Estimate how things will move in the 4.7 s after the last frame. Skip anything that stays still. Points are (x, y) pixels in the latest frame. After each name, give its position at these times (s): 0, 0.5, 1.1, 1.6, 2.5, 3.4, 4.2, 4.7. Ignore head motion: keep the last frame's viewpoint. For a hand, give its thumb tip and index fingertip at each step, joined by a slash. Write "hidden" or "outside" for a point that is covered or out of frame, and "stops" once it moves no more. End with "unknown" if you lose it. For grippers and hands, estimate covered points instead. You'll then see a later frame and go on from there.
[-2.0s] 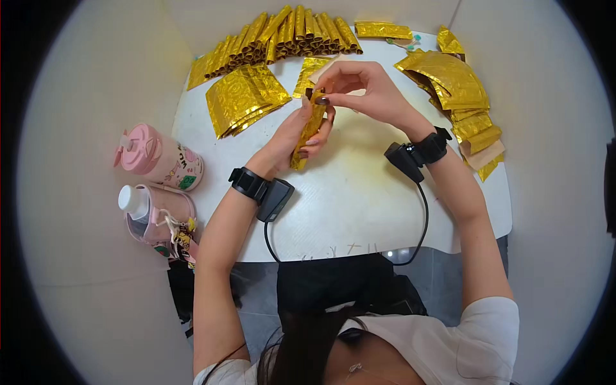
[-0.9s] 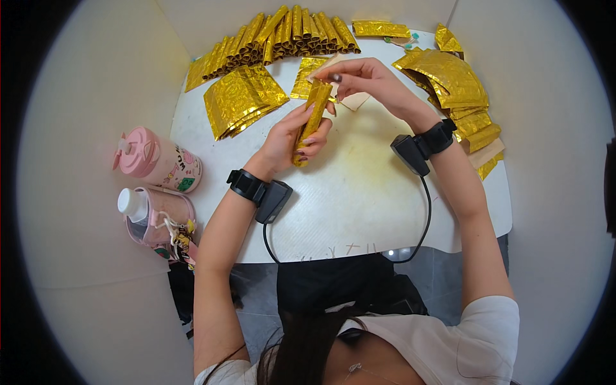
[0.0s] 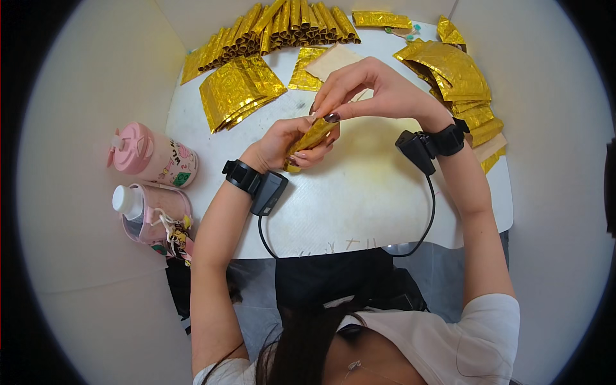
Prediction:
rolled gold foil paper: (311, 141) (314, 126) (309, 103) (296, 115) (314, 123) (316, 119) (314, 115) (322, 113)
left hand: (314, 124)/(326, 144) (321, 96)/(341, 109) (319, 100)/(308, 98) (316, 115)/(308, 119) (324, 124)/(321, 117) (318, 118)/(314, 115) (321, 113)/(317, 99) (336, 116)/(319, 103)
right hand: (338, 117)/(320, 112) (347, 92)/(339, 88) (329, 90)/(319, 81) (314, 106)/(302, 99) (341, 116)/(335, 106) (344, 114)/(339, 106) (347, 104)/(340, 98) (352, 101)/(346, 94)

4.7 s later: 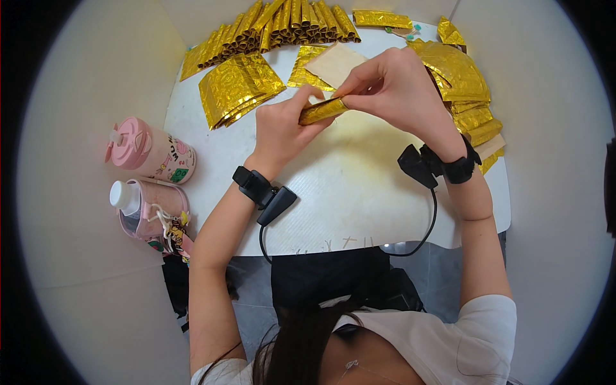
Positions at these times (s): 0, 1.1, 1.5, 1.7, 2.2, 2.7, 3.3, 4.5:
rolled gold foil paper: (321, 111) (330, 90) (311, 74) (313, 72) (309, 72) (308, 74) (306, 76) (317, 78)
left hand: (335, 114)/(318, 100) (322, 96)/(334, 102) (308, 89)/(304, 82) (297, 81)/(297, 74) (288, 81)/(291, 75) (292, 83)/(282, 66) (286, 82)/(278, 75) (274, 81)/(281, 77)
right hand: (352, 99)/(346, 91) (360, 59)/(345, 55) (345, 59)/(342, 56) (349, 63)/(347, 58) (351, 62)/(348, 57) (352, 71)/(347, 54) (349, 82)/(336, 59) (352, 73)/(341, 63)

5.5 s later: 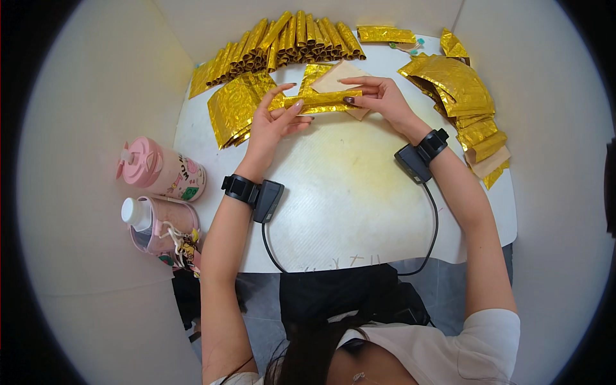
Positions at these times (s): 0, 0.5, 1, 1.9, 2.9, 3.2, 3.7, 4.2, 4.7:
rolled gold foil paper: (322, 101) (323, 96) (327, 108) (313, 152) (309, 150) (313, 152) (320, 150) (325, 147) (325, 148)
left hand: (300, 106)/(296, 90) (292, 104)/(275, 87) (299, 108)/(299, 103) (315, 116)/(316, 110) (316, 117)/(322, 110) (320, 118)/(324, 109) (325, 120)/(326, 108) stops
right hand: (353, 101)/(341, 87) (354, 95)/(345, 87) (352, 111)/(339, 101) (333, 124)/(326, 117) (334, 117)/(329, 122) (335, 114)/(330, 117) (333, 110)/(336, 113) (332, 107)/(335, 109) outside

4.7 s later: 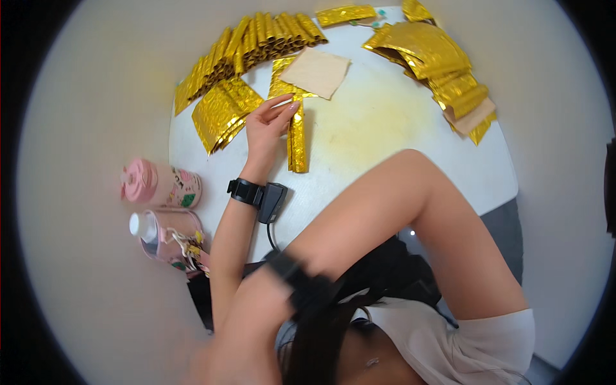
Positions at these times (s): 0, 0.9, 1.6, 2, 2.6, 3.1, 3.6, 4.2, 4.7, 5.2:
rolled gold foil paper: (296, 136) (288, 142) (292, 136) (290, 136) (291, 137) (294, 126) (290, 131) (286, 106) (285, 106) (268, 124)
left hand: (292, 108)/(288, 98) (286, 109)/(284, 98) (290, 106)/(288, 95) (274, 102)/(266, 86) (290, 110)/(274, 89) (293, 114)/(284, 108) (296, 124)/(287, 120) (295, 122)/(289, 92) (297, 126)/(294, 98) (272, 100)/(269, 99)
right hand: (237, 381)/(183, 377) (273, 345)/(213, 327) (289, 376)/(243, 366) (281, 157)/(262, 161) (289, 102)/(289, 103) (296, 90)/(297, 94) (294, 96)/(296, 101) (304, 74)/(305, 81) (304, 76)/(302, 84) (295, 86)/(283, 81)

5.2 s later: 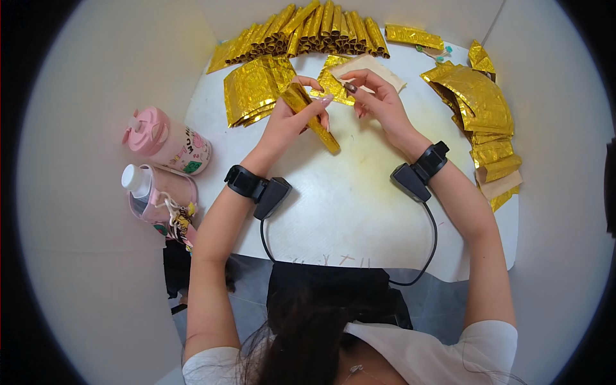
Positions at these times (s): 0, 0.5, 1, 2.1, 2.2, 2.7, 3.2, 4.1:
rolled gold foil paper: (312, 119) (321, 133) (327, 133) (333, 126) (338, 126) (333, 127) (325, 137) (325, 107)
left hand: (325, 97)/(322, 95) (346, 139)/(344, 104) (351, 141)/(345, 101) (350, 139)/(335, 94) (349, 137)/(341, 116) (360, 137)/(344, 136) (349, 148)/(330, 157) (322, 103)/(333, 109)
right hand: (352, 92)/(342, 82) (343, 114)/(324, 101) (346, 111)/(333, 102) (342, 108)/(331, 104) (344, 109)/(332, 103) (351, 102)/(335, 91) (356, 110)/(334, 94) (359, 97)/(352, 91)

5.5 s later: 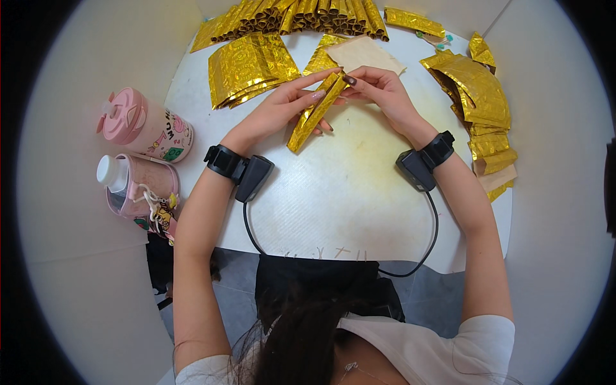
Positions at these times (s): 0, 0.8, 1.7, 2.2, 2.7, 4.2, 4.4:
rolled gold foil paper: (318, 110) (313, 111) (318, 110) (325, 111) (331, 94) (328, 85) (324, 75)
left hand: (322, 95)/(337, 73) (319, 96)/(335, 75) (328, 87)/(334, 81) (334, 93)/(338, 82) (338, 100)/(326, 85) (322, 85)/(326, 80) (301, 69)/(311, 67)
right hand: (352, 81)/(341, 80) (350, 81)/(339, 80) (354, 81)/(342, 76) (353, 78)/(345, 83) (355, 76)/(350, 79) (353, 79)/(348, 67) (358, 76)/(354, 64)

